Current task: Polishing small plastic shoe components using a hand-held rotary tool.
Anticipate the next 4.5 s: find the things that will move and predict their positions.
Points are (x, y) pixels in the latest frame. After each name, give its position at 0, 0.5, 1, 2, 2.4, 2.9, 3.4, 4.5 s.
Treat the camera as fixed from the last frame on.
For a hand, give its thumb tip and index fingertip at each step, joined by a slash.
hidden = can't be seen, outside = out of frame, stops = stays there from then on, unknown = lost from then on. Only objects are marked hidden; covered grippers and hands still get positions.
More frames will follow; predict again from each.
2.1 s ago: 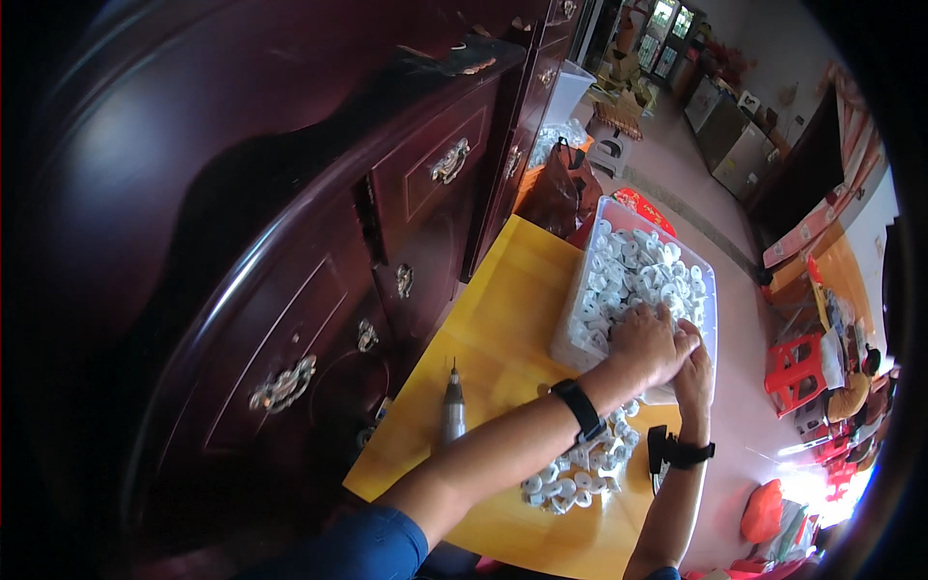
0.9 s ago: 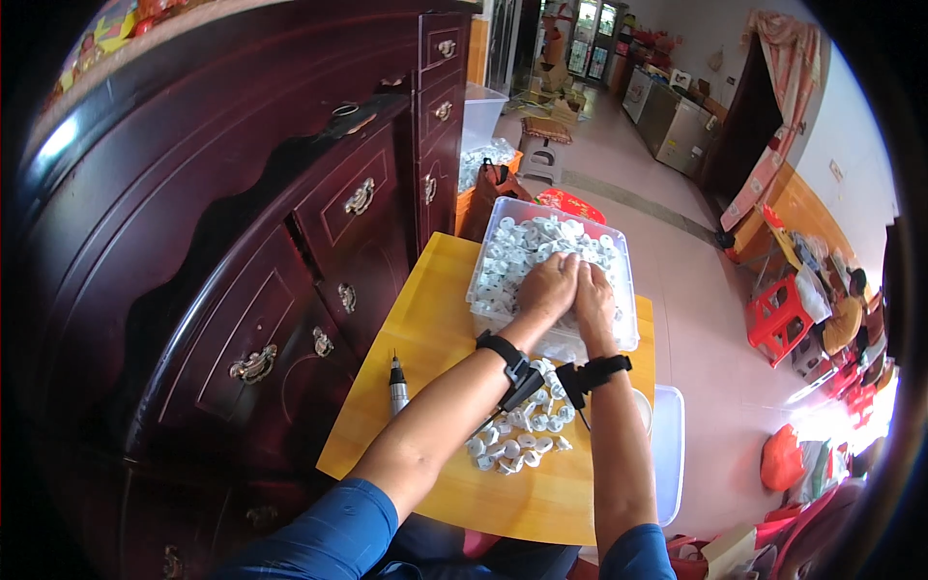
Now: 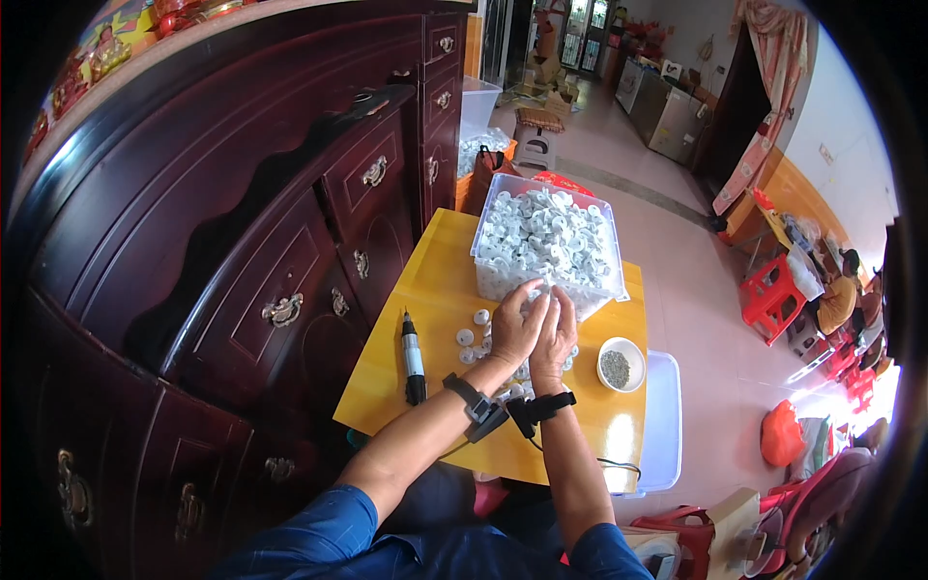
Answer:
handful of white plastic components: (535, 297) (536, 324) (535, 347) hidden hidden hidden hidden hidden
left hand: (544, 297)/(539, 283) (537, 329)/(531, 317) (529, 337)/(521, 313) outside (502, 490)/(500, 471) (454, 445)/(452, 426) (454, 432)/(466, 400) (449, 419)/(464, 381)
right hand: (553, 302)/(553, 290) (542, 338)/(546, 326) (549, 362)/(556, 345) (590, 415)/(585, 409) (587, 414)/(583, 409) (589, 409)/(585, 404) (587, 398)/(584, 392) (584, 394)/(580, 389)

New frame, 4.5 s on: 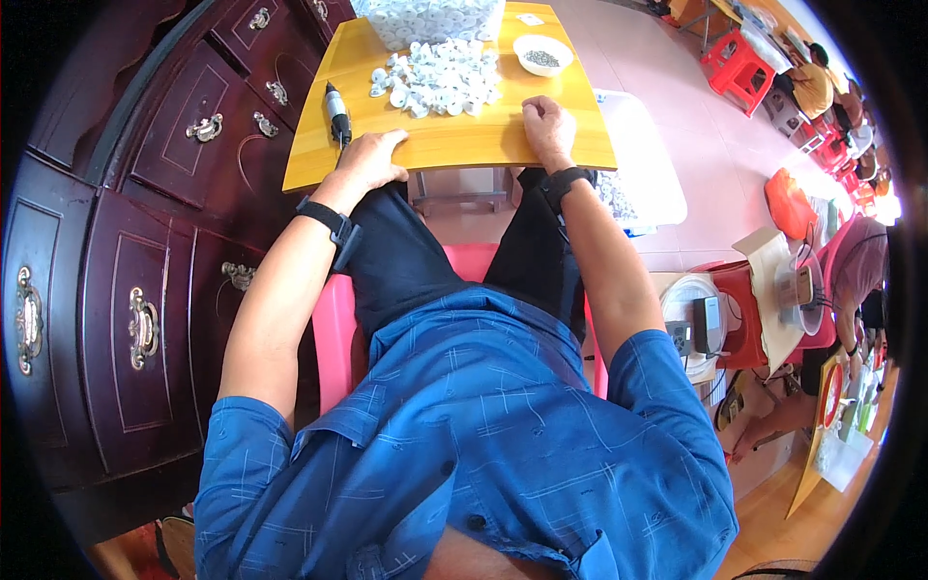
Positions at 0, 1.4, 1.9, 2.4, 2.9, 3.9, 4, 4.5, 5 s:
silver and black rotary tool: (336, 113) (327, 111) (390, 200) (461, 182) (462, 180) (464, 175) (466, 173) (466, 177) hidden
left hand: (401, 174)/(403, 132) (336, 133)/(322, 144) (338, 214)/(359, 220) (460, 191)/(453, 200) (494, 236)/(489, 240) (484, 217)/(481, 220) (484, 213)/(481, 217) (461, 191)/(459, 193) unknown
right hand: (530, 104)/(526, 104) (530, 104)/(526, 103) (531, 104)/(527, 102) (515, 116)/(509, 111) (440, 275)/(442, 271) (468, 198)/(470, 201) (470, 199)/(472, 199) (501, 184)/(497, 187) (500, 186)/(495, 187)

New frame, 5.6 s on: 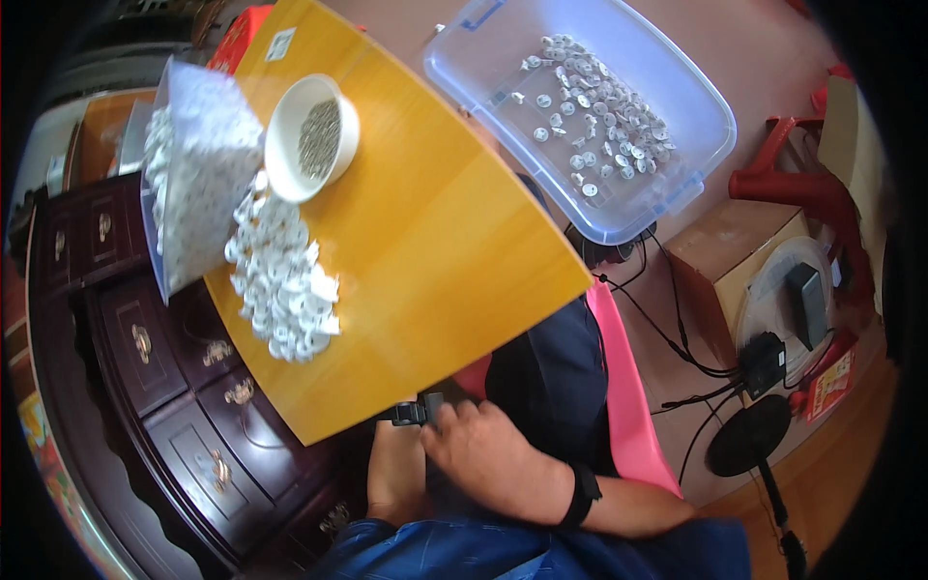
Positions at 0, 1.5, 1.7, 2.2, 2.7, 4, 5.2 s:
silver and black rotary tool: hidden (383, 446) (358, 450) (310, 420) (351, 432) (418, 424) (405, 444)
left hand: (394, 311)/(394, 304) (366, 480)/(357, 443) (344, 490)/(333, 450) (310, 462)/(302, 423) (342, 475)/(336, 428) (445, 461)/(423, 420) (414, 474)/(429, 443)
right hand: (446, 447)/(444, 435) (545, 354)/(586, 311) (556, 367)/(590, 334) (590, 371)/(576, 340) (390, 324)/(376, 311) (405, 346)/(397, 335) (398, 354)/(382, 338)

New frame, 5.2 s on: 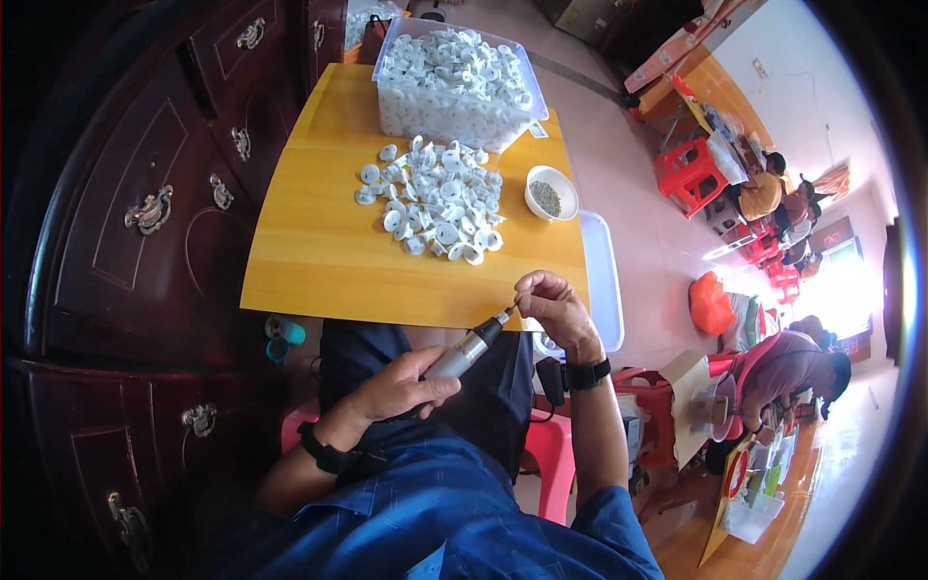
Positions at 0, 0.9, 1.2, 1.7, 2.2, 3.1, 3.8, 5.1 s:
silver and black rotary tool: (455, 361) (432, 330) (437, 333) (443, 339) (441, 341) (440, 340) stops
small white plastic component: (493, 241) (491, 248) (510, 254) (496, 269) (491, 271) (487, 274) (484, 278) (551, 267)
left hand: (459, 385)/(462, 374) (442, 356)/(442, 345) (447, 361)/(447, 349) (454, 365)/(455, 346) (453, 364)/(454, 348) (452, 366)/(451, 352) (446, 357)/(445, 358) (439, 357)/(438, 351)
right hand: (524, 301)/(521, 288) (495, 248)/(505, 240) (507, 254)/(508, 248) (494, 271)/(492, 257) (487, 272)/(485, 260) (479, 280)/(481, 264) (476, 283)/(478, 269) (548, 233)/(553, 223)

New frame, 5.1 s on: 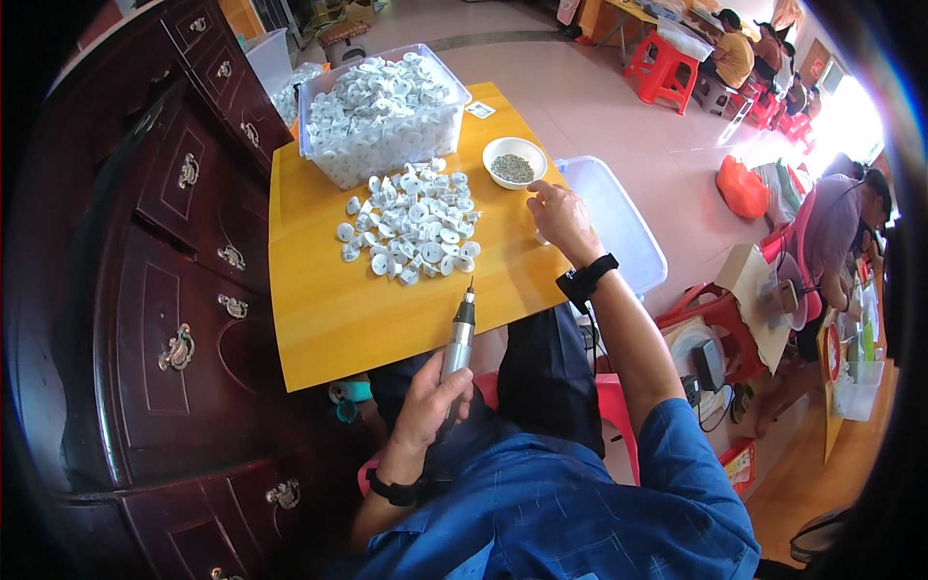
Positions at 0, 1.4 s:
silver and black rotary tool: (458, 352) (508, 372)
left hand: (467, 370)/(470, 363) (508, 406)/(510, 356)
right hand: (534, 203)/(535, 190) (600, 412)/(602, 389)

